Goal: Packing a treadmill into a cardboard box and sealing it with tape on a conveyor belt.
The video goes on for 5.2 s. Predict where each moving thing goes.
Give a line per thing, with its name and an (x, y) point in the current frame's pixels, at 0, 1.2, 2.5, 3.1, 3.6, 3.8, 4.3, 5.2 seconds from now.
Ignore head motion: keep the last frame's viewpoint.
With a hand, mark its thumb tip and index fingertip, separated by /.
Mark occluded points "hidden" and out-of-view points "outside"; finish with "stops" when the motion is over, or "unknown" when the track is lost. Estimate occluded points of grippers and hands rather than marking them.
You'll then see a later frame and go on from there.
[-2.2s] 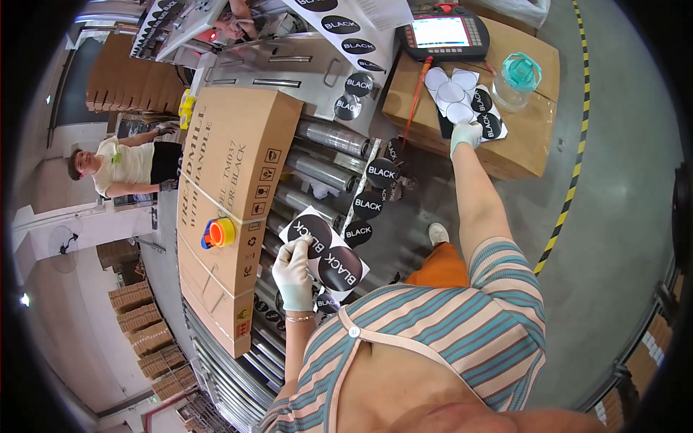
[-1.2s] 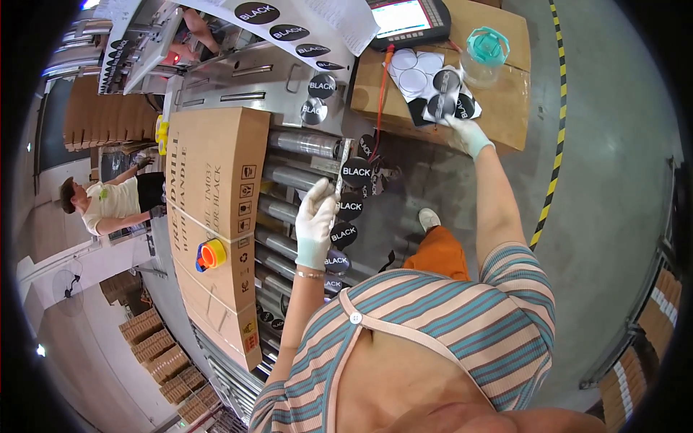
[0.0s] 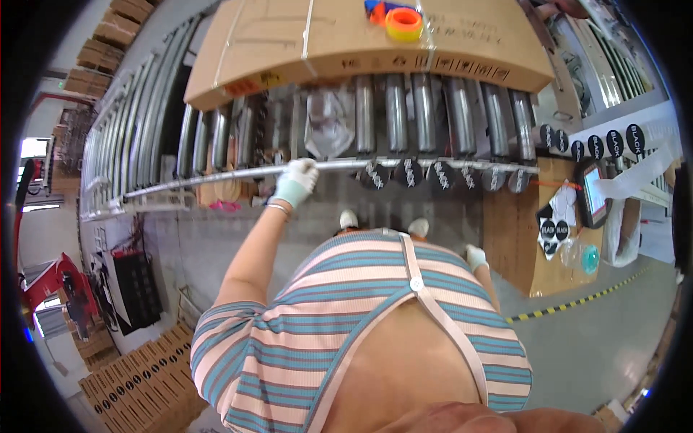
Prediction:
left hand: (316, 172)/(315, 167) (278, 168)/(278, 168) (283, 154)/(284, 165) (284, 150)/(285, 159) (249, 170)/(249, 173) (248, 150)/(239, 149) (241, 160)/(233, 157) (240, 166)/(231, 157)
right hand: (467, 252)/(464, 256) (465, 232)/(470, 234) (342, 148)/(346, 140) (354, 156)/(359, 146) (350, 173)/(353, 163) (328, 189)/(329, 181) (278, 212)/(279, 210) (293, 218)/(296, 212)

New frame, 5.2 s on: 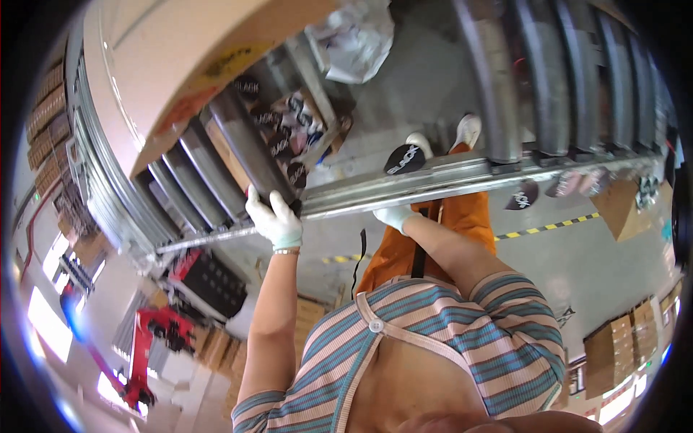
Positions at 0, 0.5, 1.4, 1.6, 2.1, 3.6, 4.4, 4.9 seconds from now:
left hand: (272, 194)/(250, 187) (271, 178)/(252, 176) (333, 90)/(316, 107) (295, 150)/(290, 163) (322, 137)/(323, 145) (216, 76)/(178, 31) (295, 14)/outside outside
right hand: (370, 200)/(367, 185) (497, 196)/(502, 184) (547, 260)/(548, 256) (548, 262)/(552, 257) (543, 244)/(545, 242) unknown

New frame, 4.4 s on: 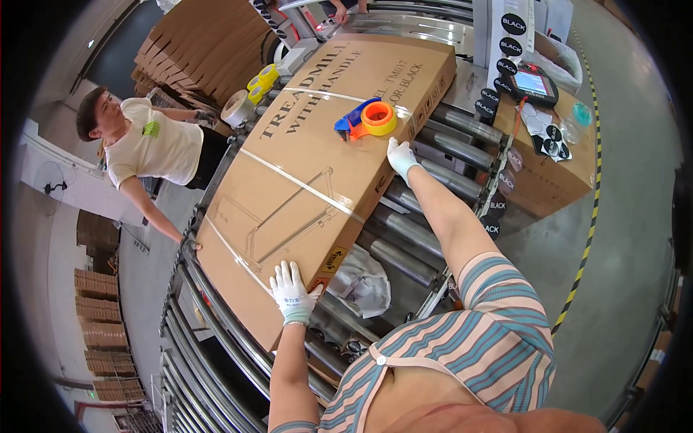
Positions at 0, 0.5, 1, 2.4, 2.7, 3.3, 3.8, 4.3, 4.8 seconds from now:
strapped cardboard treadmill box: (316, 162) (330, 144) (343, 119) (347, 117) (345, 115) (338, 125) (339, 119) (334, 125) (323, 153)
left hand: (319, 286)/(292, 263) (331, 264)/(303, 238) (332, 259)/(310, 228) unknown
right hand: (392, 137)/(405, 144) (376, 168)/(378, 184) (349, 182)/(386, 180) (356, 169)/(392, 170) (356, 168)/(391, 169) (358, 167)/(391, 169) (361, 167)/(392, 170) (352, 179)/(388, 179) (323, 228)/(363, 216)

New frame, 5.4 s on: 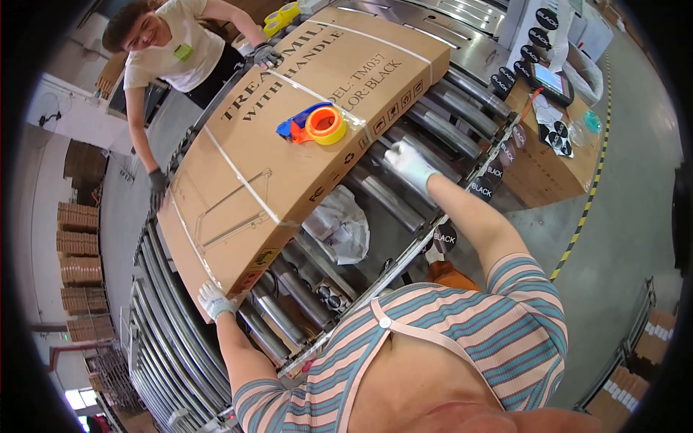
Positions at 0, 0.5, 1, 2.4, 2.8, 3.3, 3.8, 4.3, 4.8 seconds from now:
strapped cardboard treadmill box: (284, 141) (255, 182) (249, 207) (237, 221) stops
blue and orange tape dispenser: (315, 126) (315, 126) (315, 126) (293, 220) (303, 189) (296, 181) (299, 169) (288, 176) (257, 126)
left hand: (238, 296)/(207, 278) (287, 238)/(257, 215) (273, 266)/(240, 250) (303, 254)/(299, 242) (242, 211)/(270, 202) (238, 174)/(267, 163) (258, 175)/(271, 179) (254, 155)/(254, 153) (231, 100)/(231, 100)
right hand: (386, 152)/(391, 149) (344, 61)/(348, 41) (321, 128)/(324, 104) (302, 215)/(290, 220) (317, 191)/(298, 182) (306, 174)/(285, 167) (301, 162)/(289, 157) (286, 181)/(290, 163) (247, 123)/(259, 114)

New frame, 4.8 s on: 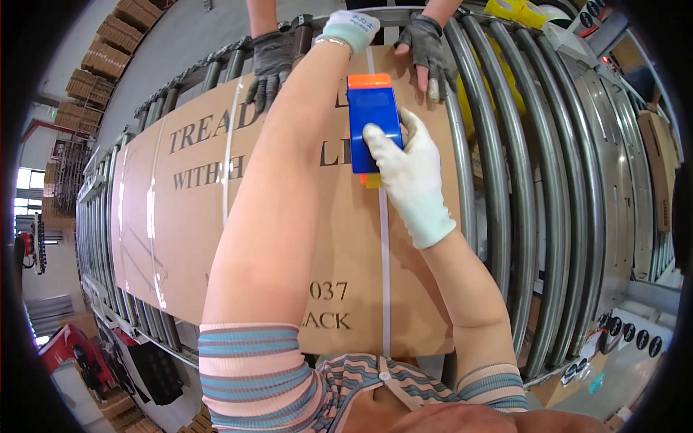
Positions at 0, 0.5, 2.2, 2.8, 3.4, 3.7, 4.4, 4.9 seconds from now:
strapped cardboard treadmill box: (260, 206) (260, 206) (260, 206) (260, 206) (260, 206) (260, 206) (260, 206) (234, 216)
blue and orange tape dispenser: (374, 128) (372, 113) (401, 117) (395, 366) hidden hidden hidden outside
left hand: (364, 30)/(363, 28) (327, 31)/(315, 10) (316, 231)/(303, 204) (312, 217)/(300, 193) (322, 266)/(306, 244) (308, 268)/(299, 246) (303, 269)/(295, 246) (312, 283)/(295, 262)
right hand: (366, 130)/(395, 117) (366, 101)/(383, 98) (383, 127)/(393, 133) (388, 399)/(407, 370) (380, 290)/(385, 277) (387, 276)/(390, 262) (433, 260)/(417, 249) (449, 296)/(430, 279)

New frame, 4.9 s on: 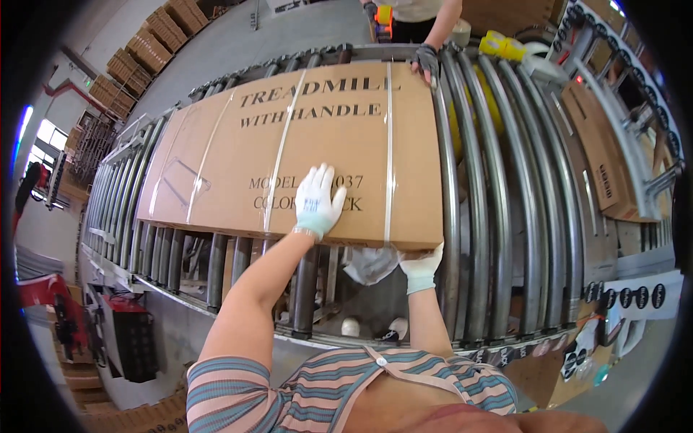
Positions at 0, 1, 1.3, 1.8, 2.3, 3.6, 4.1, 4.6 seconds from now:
strapped cardboard treadmill box: (287, 152) (214, 169) (203, 168) (175, 191) stops
left hand: (340, 190)/(331, 173) (244, 192)/(242, 183) (195, 216)/(199, 223) (320, 268)/(295, 247) (306, 260)/(301, 257) (337, 298)/(319, 284) (337, 294)/(325, 285) (346, 283)/(337, 274)
right hand: (443, 235)/(427, 222) (377, 249)/(368, 253) (444, 294)/(433, 288) (496, 373)/(493, 361) (487, 381)/(485, 371) (565, 322)/(561, 312) (559, 311)/(555, 302) (573, 331)/(571, 326)

